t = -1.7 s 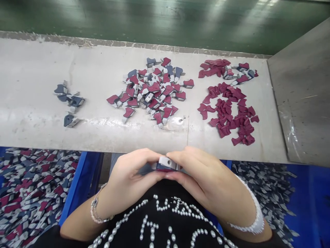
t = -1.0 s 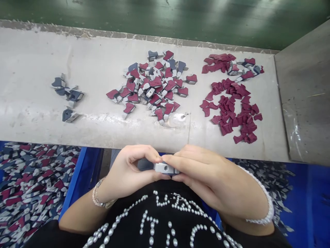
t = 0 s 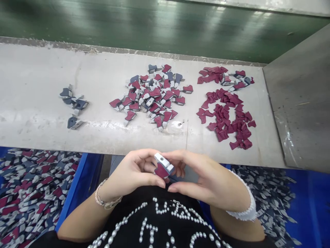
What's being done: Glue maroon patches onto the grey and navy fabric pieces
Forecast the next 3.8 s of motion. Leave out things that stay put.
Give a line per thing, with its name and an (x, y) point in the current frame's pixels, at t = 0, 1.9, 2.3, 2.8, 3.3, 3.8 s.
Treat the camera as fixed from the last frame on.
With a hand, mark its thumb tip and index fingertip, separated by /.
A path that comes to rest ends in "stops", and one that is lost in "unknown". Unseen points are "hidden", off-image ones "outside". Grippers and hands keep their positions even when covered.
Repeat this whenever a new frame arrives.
grey and navy piece: (74, 123) (81, 124) (98, 147) (165, 164) (163, 168) (171, 168)
clear plastic glue bottle: (176, 126) (176, 126) (179, 129) (269, 185) outside (267, 213)
left hand: (167, 186)/(167, 162) (95, 124)/(84, 116) (106, 145)/(118, 119) (171, 165)/(161, 132) (173, 171)/(154, 143) (187, 186)/(167, 156)
right hand: (169, 191)/(158, 159) (209, 138)/(196, 131) (170, 128)/(168, 120) outside/(258, 161) outside/(315, 178) (228, 217)/(223, 177)

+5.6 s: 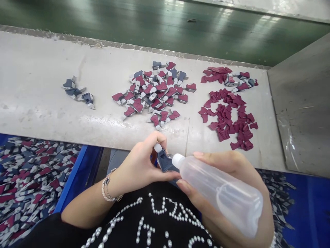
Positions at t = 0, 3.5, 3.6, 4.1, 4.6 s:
grey and navy piece: (164, 160) (157, 153) (154, 152) (152, 146) (157, 147)
clear plastic glue bottle: (219, 190) hidden (254, 157) (191, 122) (191, 122)
left hand: (175, 174)/(164, 153) (175, 175)/(158, 147) (171, 174)/(156, 145) (163, 156)/(152, 143) (163, 151)/(156, 145)

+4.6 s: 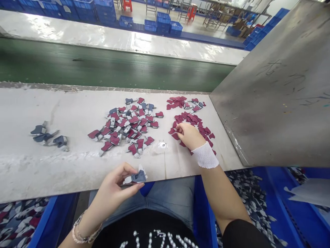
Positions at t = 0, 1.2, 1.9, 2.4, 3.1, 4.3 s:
grey and navy piece: (136, 177) (145, 169) (145, 173) (144, 181) (148, 184) (149, 194)
maroon patch: hidden (167, 172) (147, 173) (146, 182) (148, 188) (149, 198)
left hand: (142, 180)/(135, 175) (148, 174)/(141, 169) (149, 181)/(144, 174) (150, 192)/(143, 182) (153, 193)/(149, 186) (155, 209)/(150, 196)
right hand: (177, 132)/(176, 130) (170, 167)/(170, 167) (150, 172)/(154, 171) (150, 177)/(147, 177) (153, 179)/(153, 185) (157, 188)/(154, 195)

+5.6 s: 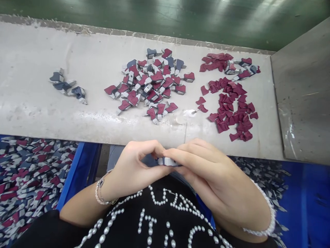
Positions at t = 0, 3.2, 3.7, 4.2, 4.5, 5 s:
clear plastic glue bottle: (186, 116) (186, 116) (186, 116) (189, 119) (228, 153) (243, 164)
grey and navy piece: (79, 93) (63, 94) (77, 101) (129, 120) (158, 135) (168, 143)
left hand: (173, 165)/(167, 165) (88, 96)/(69, 90) (84, 103)/(83, 102) (133, 117)/(135, 103) (168, 146)/(161, 117) (171, 153)/(171, 129)

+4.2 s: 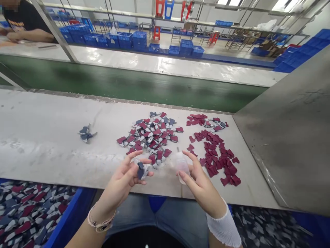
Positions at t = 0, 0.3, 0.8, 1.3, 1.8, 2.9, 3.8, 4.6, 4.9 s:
clear plastic glue bottle: (182, 166) (211, 197) (214, 205) (202, 204) (200, 208) (202, 220) (205, 216) (210, 228) (210, 227)
grey and navy piece: (141, 169) (159, 181) (166, 189) (164, 186) (163, 190) (164, 192) stops
left hand: (142, 165)/(142, 152) (167, 191)/(161, 164) (170, 199)/(169, 175) (169, 197)/(166, 174) (171, 203)/(167, 178) (166, 205)/(167, 177) (170, 207)/(169, 180) (165, 204)/(167, 177) (166, 205)/(167, 178)
right hand: (182, 168)/(182, 152) (199, 204)/(198, 184) (211, 212)/(197, 196) (183, 206)/(181, 186) (174, 204)/(181, 187) (174, 216)/(179, 196) (175, 213)/(183, 195) (179, 222)/(186, 211) (177, 221)/(186, 209)

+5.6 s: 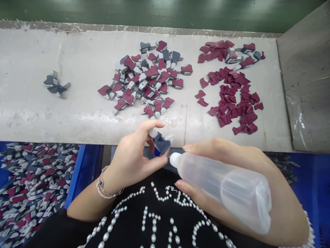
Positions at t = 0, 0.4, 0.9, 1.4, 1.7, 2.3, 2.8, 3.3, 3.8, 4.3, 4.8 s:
clear plastic glue bottle: (223, 186) (222, 186) (229, 171) (214, 128) (209, 112) (180, 114) stops
grey and navy piece: (161, 142) (161, 141) (160, 141) (156, 140) (145, 137) (149, 136) (152, 137) (155, 137) (168, 137) (164, 138) (164, 141)
maroon patch: (200, 94) (200, 94) (200, 94) (200, 94) (200, 94) (202, 95) (203, 95) (211, 94) (173, 144) (167, 138) (166, 143)
left hand: (162, 151)/(163, 126) (163, 149)/(162, 125) (163, 149)/(162, 126) (165, 149)/(155, 133) (159, 147)/(146, 133) (152, 141)/(147, 133) (154, 142)/(149, 135) (157, 142)/(152, 135) (168, 142)/(165, 138) (167, 145)/(161, 139) (169, 150)/(162, 142)
right hand: (176, 183)/(190, 170) (175, 180)/(195, 171) (180, 167)/(200, 159) unknown

